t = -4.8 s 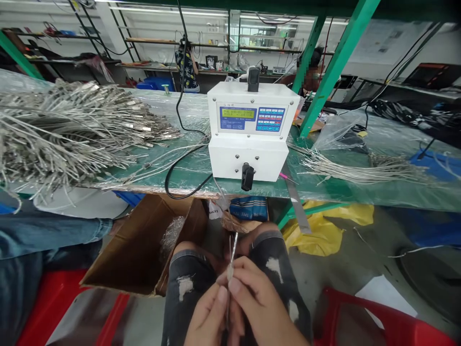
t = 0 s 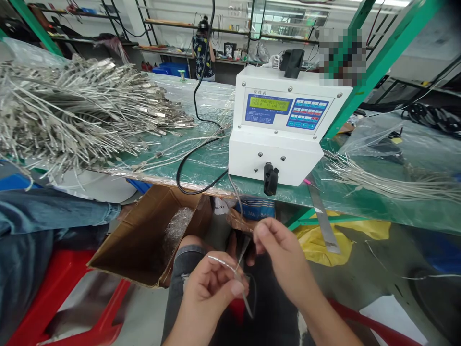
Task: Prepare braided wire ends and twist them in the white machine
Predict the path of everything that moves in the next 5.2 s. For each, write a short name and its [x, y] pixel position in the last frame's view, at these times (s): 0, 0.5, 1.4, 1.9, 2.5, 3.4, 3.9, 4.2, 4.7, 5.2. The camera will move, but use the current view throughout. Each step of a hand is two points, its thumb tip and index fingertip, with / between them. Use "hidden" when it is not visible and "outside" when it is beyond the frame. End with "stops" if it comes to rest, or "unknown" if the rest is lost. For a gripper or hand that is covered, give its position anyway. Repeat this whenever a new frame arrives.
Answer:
silver braided wire: [240, 282] [241, 286] [227, 283] [219, 280] [216, 279] [224, 281] [228, 283] [236, 281] [240, 279] [234, 283]
left hand: [241, 279]/[234, 270] [243, 283]/[233, 272] [236, 276]/[230, 280] [236, 271]/[236, 285] [235, 268]/[230, 288] [240, 275]/[243, 292] [254, 280]/[244, 301] [249, 282]/[249, 300] [246, 278]/[250, 293] [254, 279]/[253, 297]
right hand: [258, 223]/[259, 241] [251, 241]/[242, 238] [245, 255]/[245, 271] [241, 262]/[245, 278] [248, 272]/[241, 271] [263, 269]/[263, 278] [266, 287]/[255, 287] [262, 275]/[265, 286] [268, 265]/[271, 284] [265, 284]/[264, 287]

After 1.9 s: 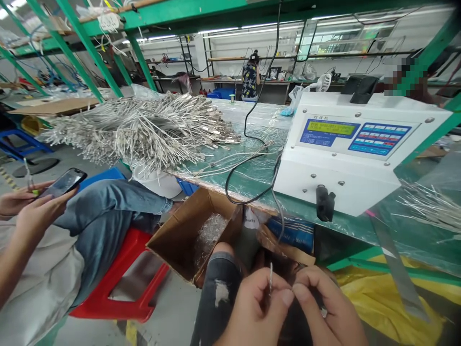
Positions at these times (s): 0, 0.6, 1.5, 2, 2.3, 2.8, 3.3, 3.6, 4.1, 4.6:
silver braided wire: [271, 291] [269, 288] [275, 294] [282, 297] [288, 298] [292, 298] [287, 299] [295, 300] [288, 300] [302, 302]
left hand: [293, 288]/[287, 303] [291, 284]/[282, 303] [293, 294]/[295, 314] [313, 303]/[297, 323] [303, 305]/[302, 325] [298, 300]/[302, 318] [310, 303]/[307, 324] [303, 301]/[306, 322] [322, 309]/[307, 324] [302, 299]/[306, 301]
right hand: [296, 279]/[297, 299] [303, 294]/[298, 289] [321, 297]/[320, 307] [328, 317]/[313, 312] [321, 302]/[323, 316] [327, 294]/[330, 317] [327, 313]/[323, 316] [326, 294]/[333, 323] [333, 329]/[318, 319] [346, 298]/[342, 308]

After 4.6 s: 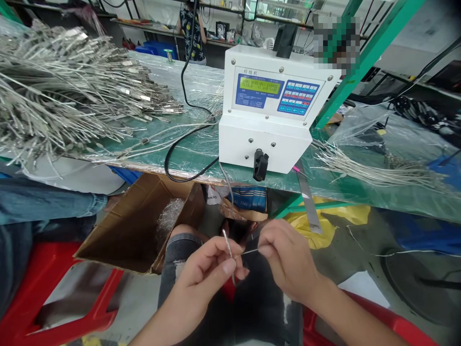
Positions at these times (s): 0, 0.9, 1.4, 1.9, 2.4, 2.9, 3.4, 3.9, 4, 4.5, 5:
silver braided wire: [232, 259] [238, 252] [240, 252] [237, 258] [233, 276] [241, 265] [242, 264] [247, 269] [249, 268] [248, 263] [251, 267]
left hand: [232, 257]/[237, 257] [246, 251]/[242, 249] [247, 252]/[246, 251] [244, 250]/[243, 256] [249, 258]/[241, 275] [247, 266]/[245, 269] [252, 264]/[245, 266] [257, 276]/[248, 273] [253, 270]/[252, 274] [256, 266]/[251, 265] [258, 273]/[250, 274]
right hand: [263, 243]/[263, 252] [243, 241]/[240, 246] [245, 240]/[242, 246] [249, 241]/[249, 252] [259, 260]/[250, 261] [254, 254]/[257, 258] [257, 271]/[253, 251] [261, 260]/[261, 265] [258, 259]/[265, 268] [266, 271]/[259, 248] [264, 260]/[263, 264]

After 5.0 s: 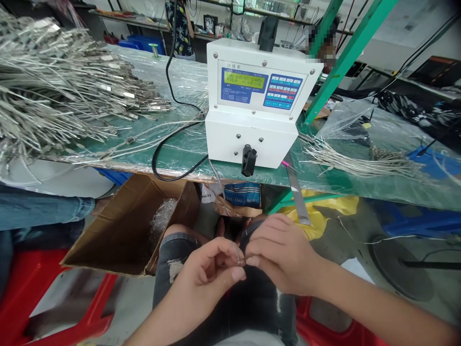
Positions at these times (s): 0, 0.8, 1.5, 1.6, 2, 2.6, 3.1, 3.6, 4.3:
silver braided wire: [239, 261] [235, 261] [241, 261] [240, 261] [238, 259] [239, 261] [243, 258] [235, 260] [228, 248]
left hand: [246, 266]/[238, 268] [242, 266]/[235, 262] [244, 266]/[241, 267] [243, 265]/[241, 267] [244, 262]/[238, 265] [242, 264]/[239, 265] [239, 262]/[243, 264] [240, 261]/[234, 260] [228, 229]/[222, 215]
right hand: [251, 253]/[251, 258] [261, 257]/[252, 258] [255, 252]/[250, 249] [255, 249]/[250, 248] [261, 256]/[251, 232] [252, 260]/[246, 256] [259, 236]/[252, 232] [253, 256]/[247, 264] [233, 270]/[225, 269]

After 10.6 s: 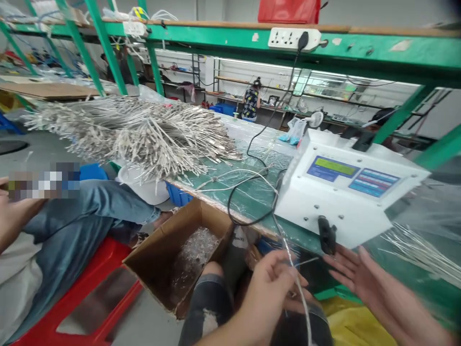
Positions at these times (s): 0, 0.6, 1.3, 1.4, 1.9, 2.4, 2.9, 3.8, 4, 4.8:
silver braided wire: [299, 286] [327, 299] [351, 300] [354, 302] [358, 308] [359, 322] [311, 288] [337, 326] [345, 325] [365, 323]
left hand: [301, 262]/[294, 262] [331, 272]/[319, 263] [355, 252]/[339, 243] [354, 252]/[336, 248] [349, 255]/[333, 256] [332, 247]/[326, 250] [306, 261]/[302, 270] [327, 279]/[312, 265] [337, 276]/[322, 264] [369, 288]/[356, 278]

